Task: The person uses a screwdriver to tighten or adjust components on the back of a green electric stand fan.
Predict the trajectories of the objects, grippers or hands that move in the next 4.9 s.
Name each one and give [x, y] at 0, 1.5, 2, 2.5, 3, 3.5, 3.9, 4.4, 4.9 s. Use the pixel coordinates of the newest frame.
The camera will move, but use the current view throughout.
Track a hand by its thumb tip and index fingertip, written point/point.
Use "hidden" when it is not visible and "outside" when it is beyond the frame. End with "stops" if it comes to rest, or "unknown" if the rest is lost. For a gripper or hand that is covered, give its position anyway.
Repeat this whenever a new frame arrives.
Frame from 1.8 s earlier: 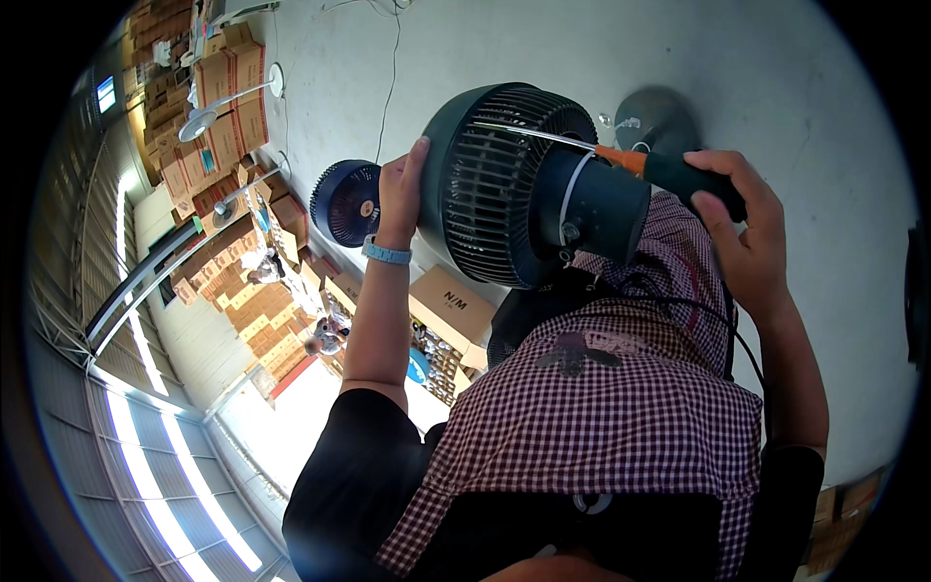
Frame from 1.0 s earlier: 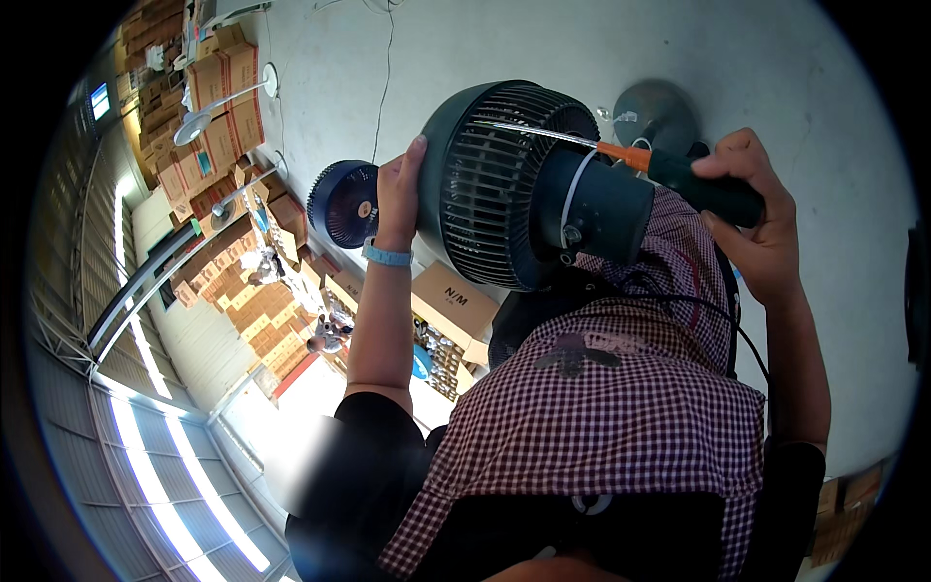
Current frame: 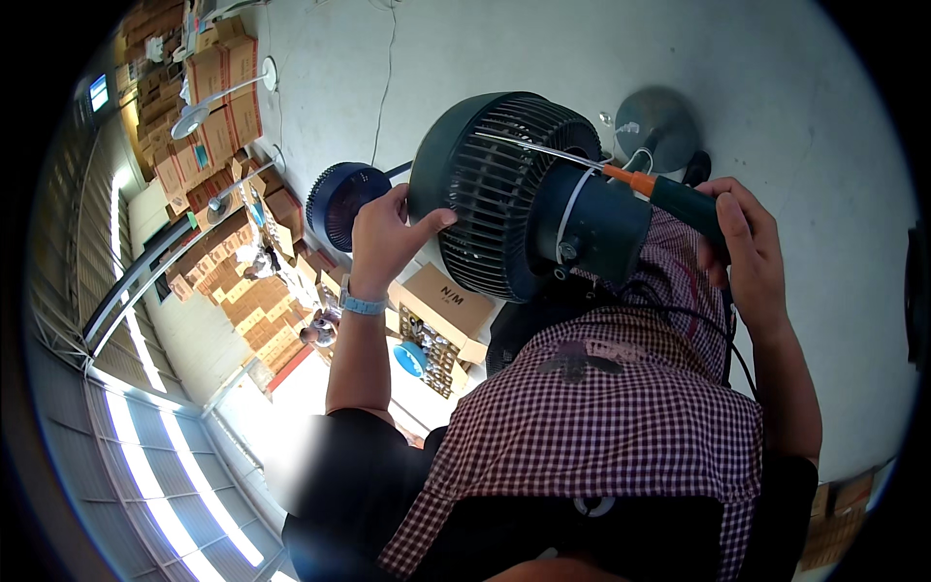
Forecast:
green and orange screwdriver: [634, 180] [645, 160] [635, 161] [643, 176] [635, 183] [627, 168] [638, 154] [647, 145] [669, 180]
left hand: [455, 211]/[423, 203] [439, 199]/[420, 196] [435, 196]/[421, 190] [440, 203]/[420, 191] [440, 198]/[416, 200] [438, 203]/[417, 193] [442, 203]/[419, 194] [442, 195]/[419, 192] [426, 175]/[410, 175]
right hand: [715, 207]/[699, 203] [712, 206]/[699, 164] [707, 192]/[693, 158] [701, 218]/[693, 170] [691, 220]/[678, 179] [699, 223]/[671, 156] [702, 185]/[682, 149] [719, 171]/[674, 152] [725, 225]/[709, 172]

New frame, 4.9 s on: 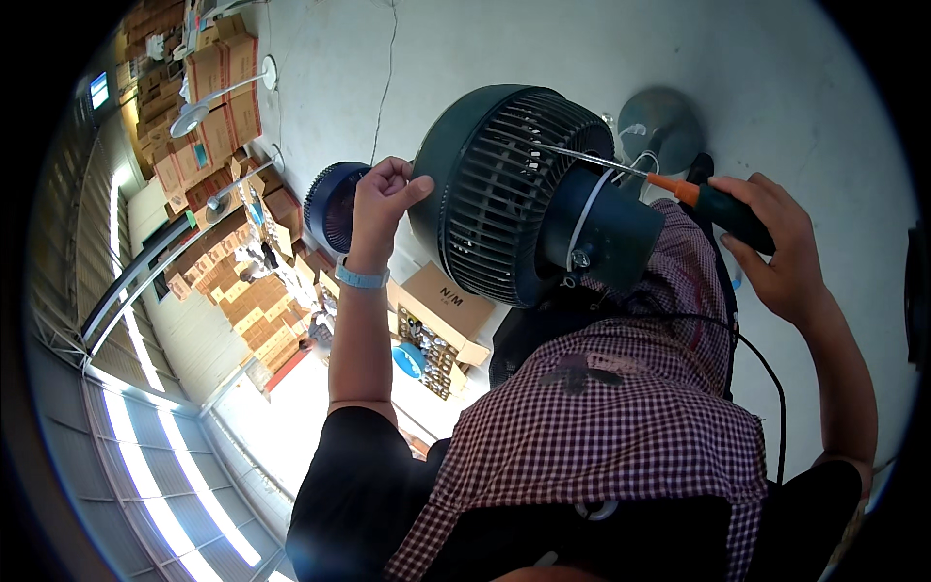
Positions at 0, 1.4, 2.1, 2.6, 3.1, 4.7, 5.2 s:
green and orange screwdriver: [678, 189] [809, 193] [779, 222] [725, 239] [688, 215] [663, 187] [678, 198]
green electric stand fan: [519, 198] [527, 205] [541, 192] [487, 213] [429, 258] hidden hidden
left hand: [429, 180]/[412, 179] [496, 199]/[452, 183] [480, 214]/[442, 200] [392, 244]/[375, 226] [339, 286]/[327, 273] unknown
right hand: [732, 235]/[718, 182] [834, 245]/[824, 195] [797, 268]/[795, 228] [748, 276]/[744, 246] [726, 259]/[707, 216] [714, 229]/[682, 192] [732, 241]/[695, 197]

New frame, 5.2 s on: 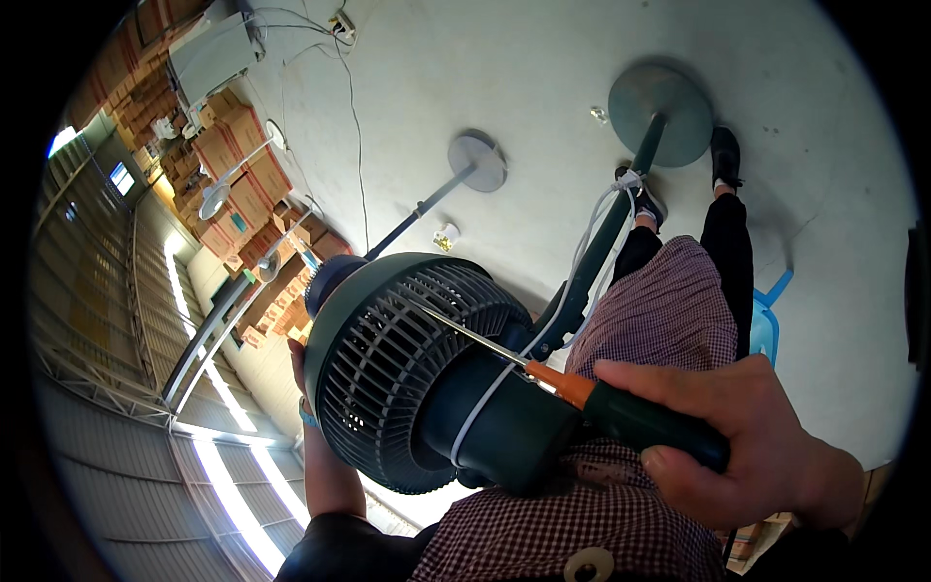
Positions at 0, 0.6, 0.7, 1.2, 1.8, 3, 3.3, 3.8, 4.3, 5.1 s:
green and orange screwdriver: [567, 386] [558, 384] [554, 379] [540, 378] [527, 378] [517, 384] [508, 380] [506, 380] [507, 377] [513, 372]
right hand: [657, 458]/[616, 363] [652, 461]/[605, 363] [648, 447]/[606, 359] [622, 450]/[590, 371] [580, 450]/[560, 405] [604, 483]/[620, 391] [600, 485]/[634, 377] [601, 485]/[636, 375] [600, 530]/[646, 394] [609, 448]/[618, 391]

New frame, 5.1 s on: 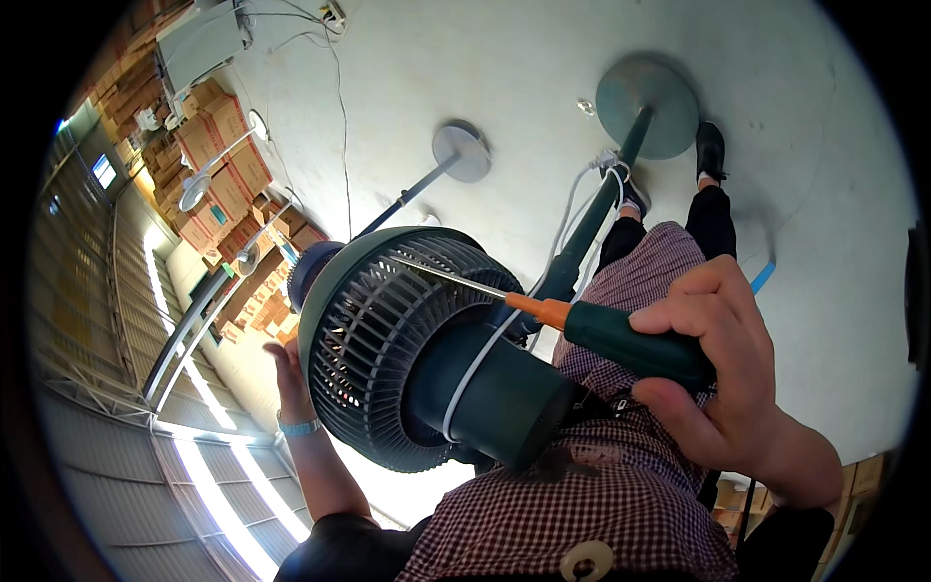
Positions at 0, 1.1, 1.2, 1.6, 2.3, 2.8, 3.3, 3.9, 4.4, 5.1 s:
green and orange screwdriver: [545, 311] [547, 315] [547, 317] [540, 330] [532, 312] [552, 279] [632, 191] [637, 175] [563, 222] [503, 262]
green electric stand fan: [419, 349] [413, 337] [413, 337] [420, 343] [421, 348] [447, 315] [478, 271] [470, 260] [433, 279] [433, 304]
left hand: [266, 342]/[323, 327] [313, 385]/[301, 354] [314, 383]/[299, 359] [315, 373]/[302, 367] [297, 384]/[330, 345] [388, 398]/[377, 361] [452, 355]/[421, 316] [427, 306]/[396, 296] [375, 324]/[359, 328] [370, 366]/[369, 347]
right hand: [643, 385]/[650, 322] [629, 376]/[632, 342] [631, 380]/[631, 345] [616, 389]/[625, 344] [616, 370]/[607, 347] [640, 330]/[639, 301] [699, 231]/[699, 201] [704, 220]/[704, 190] [625, 242]/[621, 220] [568, 287]/[574, 252]

